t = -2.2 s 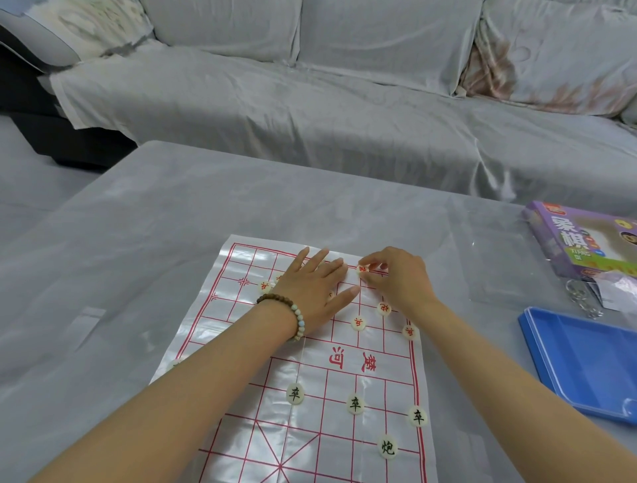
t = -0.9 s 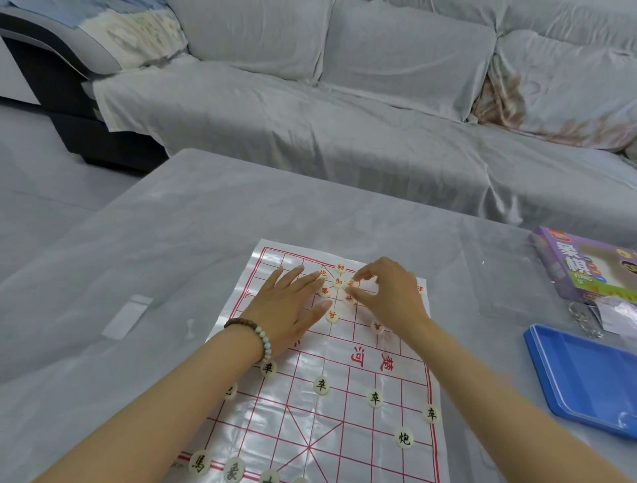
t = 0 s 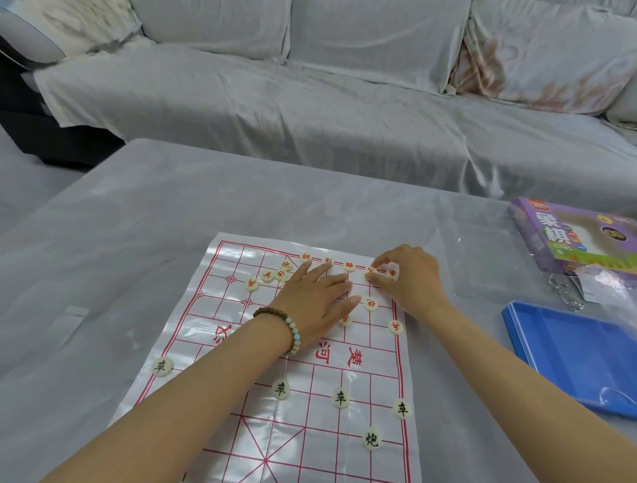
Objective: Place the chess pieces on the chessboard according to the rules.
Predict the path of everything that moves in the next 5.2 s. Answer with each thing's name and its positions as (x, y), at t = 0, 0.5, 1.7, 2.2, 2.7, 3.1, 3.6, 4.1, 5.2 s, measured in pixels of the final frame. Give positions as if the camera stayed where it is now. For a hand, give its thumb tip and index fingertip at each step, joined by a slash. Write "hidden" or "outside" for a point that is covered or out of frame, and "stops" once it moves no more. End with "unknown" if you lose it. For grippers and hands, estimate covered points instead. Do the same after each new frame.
red advisor chess piece: (288, 265) (288, 265) (287, 270) (284, 264) (277, 262) (285, 257) (288, 252) (281, 253) (281, 253)
left hand: (355, 295)/(355, 278) (353, 294)/(355, 279) (203, 271)/(230, 252) (201, 270)/(231, 252) (206, 272)/(230, 251) (203, 278)/(230, 252) (211, 280)/(231, 253) (216, 282)/(231, 252) (217, 285)/(230, 255)
right hand: (366, 266)/(373, 260) (365, 266)/(371, 261) (273, 274)/(280, 268) (274, 257)/(285, 251) (271, 255)/(280, 252) (275, 253)/(291, 248) (284, 248)/(293, 244) (300, 255)/(305, 249) (285, 283)/(296, 274)

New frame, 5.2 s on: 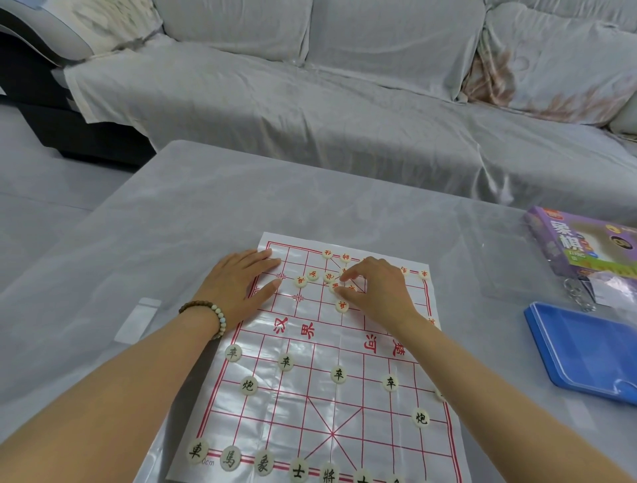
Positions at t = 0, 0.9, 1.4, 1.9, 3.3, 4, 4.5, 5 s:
red elephant chess piece: (335, 286) (309, 249) stops
red horse chess piece: hidden hidden hidden hidden (347, 272) (287, 247) stops
right hand: (333, 281)/(340, 273) (305, 248)/(309, 240) (306, 249)/(308, 241) (305, 250)/(308, 242) (338, 273)/(344, 265) (285, 247)/(283, 234) (286, 246)/(287, 237) (287, 244)/(293, 239)

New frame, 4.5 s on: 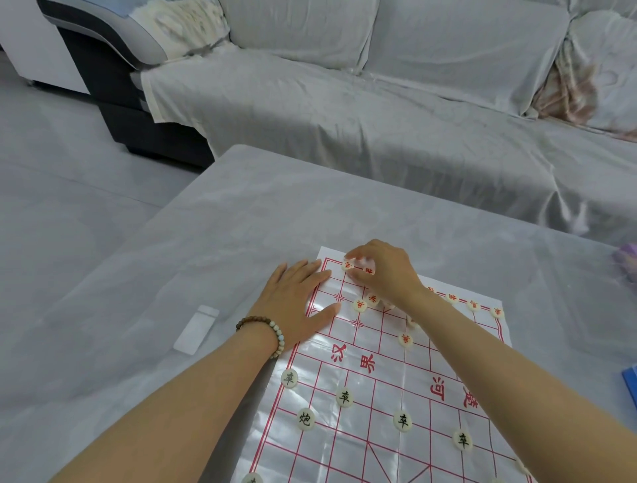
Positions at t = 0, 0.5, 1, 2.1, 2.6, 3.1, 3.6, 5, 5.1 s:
red chariot chess piece: (412, 321) (412, 321) (412, 321) (382, 271) (330, 257) (328, 257) stops
red soldier chess piece: (359, 305) (359, 305) (359, 305) (359, 305) (359, 305) (359, 305) (359, 305) (333, 311) (323, 308)
left hand: (337, 301)/(330, 265) (337, 302)/(331, 265) (338, 302)/(330, 265) (334, 296)/(324, 261) (321, 282)/(314, 254) (322, 282)/(314, 253) (322, 283)/(314, 253) (298, 301)/(304, 275) (298, 300)/(303, 274)
right hand: (345, 265)/(345, 254) (345, 262)/(351, 257) (394, 277)/(392, 269) (377, 273)/(376, 262) (327, 255)/(326, 250) (326, 255)/(325, 252) (324, 255)/(324, 248) (329, 311)/(326, 298) (319, 311)/(315, 299)

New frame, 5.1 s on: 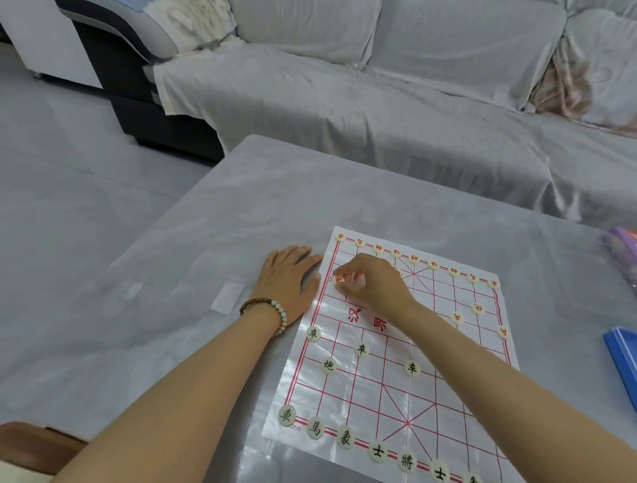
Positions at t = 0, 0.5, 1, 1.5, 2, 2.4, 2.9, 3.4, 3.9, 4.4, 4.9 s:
red soldier chess piece: hidden hidden hidden (383, 280) (373, 292) stops
red cannon chess piece: (399, 274) (399, 274) (399, 274) (399, 274) hidden hidden hidden hidden (400, 273) (353, 268) (356, 269)
left hand: (317, 271)/(320, 249) (317, 272)/(319, 248) (323, 274)/(319, 249) (334, 285)/(325, 255) stops
right hand: (336, 280)/(332, 271) (325, 277)/(322, 268) (370, 261)/(373, 249) (373, 274)/(378, 267) (364, 289)/(372, 280) (359, 294)/(364, 279) (359, 293)/(366, 276) (368, 288)/(372, 275) (393, 275)/(393, 267) (348, 272)/(346, 259) (351, 270)/(351, 256)

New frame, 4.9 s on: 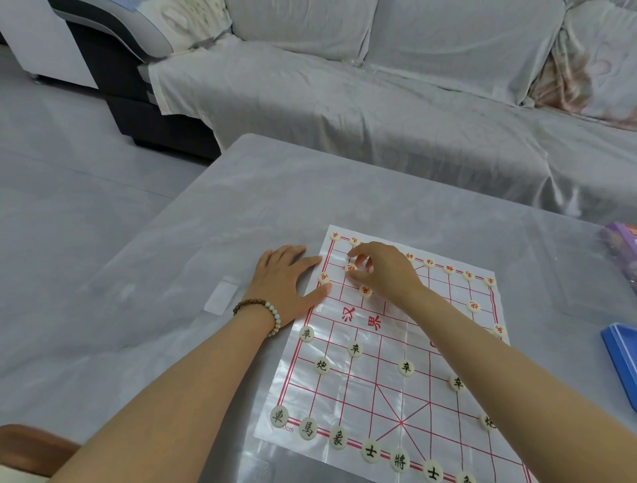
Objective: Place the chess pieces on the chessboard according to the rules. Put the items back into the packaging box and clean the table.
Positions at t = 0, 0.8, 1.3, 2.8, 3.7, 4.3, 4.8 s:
red cannon chess piece: (350, 268) (348, 268) (315, 238) stops
blue plastic case: (623, 361) (623, 361) (623, 361) (623, 361) (623, 361) (588, 373) (559, 391)
left hand: (328, 285)/(320, 254) (329, 282)/(319, 253) (326, 286)/(308, 257) (317, 300)/(307, 268) (593, 397)/(568, 366) outside outside
right hand: (346, 269)/(346, 255) (341, 267)/(343, 260) (432, 299)/(420, 291) (385, 311)/(371, 298) outside outside outside

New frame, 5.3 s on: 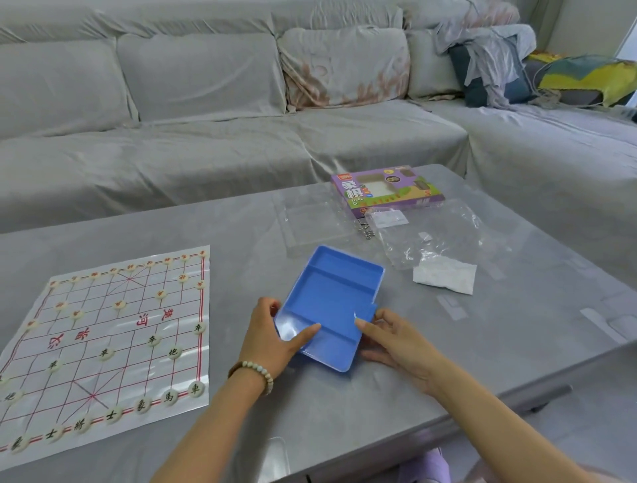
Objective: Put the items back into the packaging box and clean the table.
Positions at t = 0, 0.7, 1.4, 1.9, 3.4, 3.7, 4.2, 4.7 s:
blue plastic case: (330, 307) (310, 311) (354, 266) (390, 247) (414, 273) (406, 282) (388, 311) (385, 318)
clear plastic tray: (315, 221) (315, 221) (315, 221) (309, 245) (342, 324) (301, 309) (292, 315) (294, 311)
left hand: (319, 327)/(285, 307) (300, 338)/(273, 282) (333, 255)/(306, 235) (306, 263)/(303, 263) (315, 309)/(302, 276) (292, 305)/(244, 281) (313, 301)/(305, 275) (326, 276)/(314, 255)
right hand: (356, 319)/(357, 325) (327, 308)/(318, 308) (367, 258)/(364, 256) (405, 241)/(403, 233) (438, 269)/(429, 265) (428, 274)/(423, 260) (402, 303)/(407, 299) (386, 249)/(382, 242)

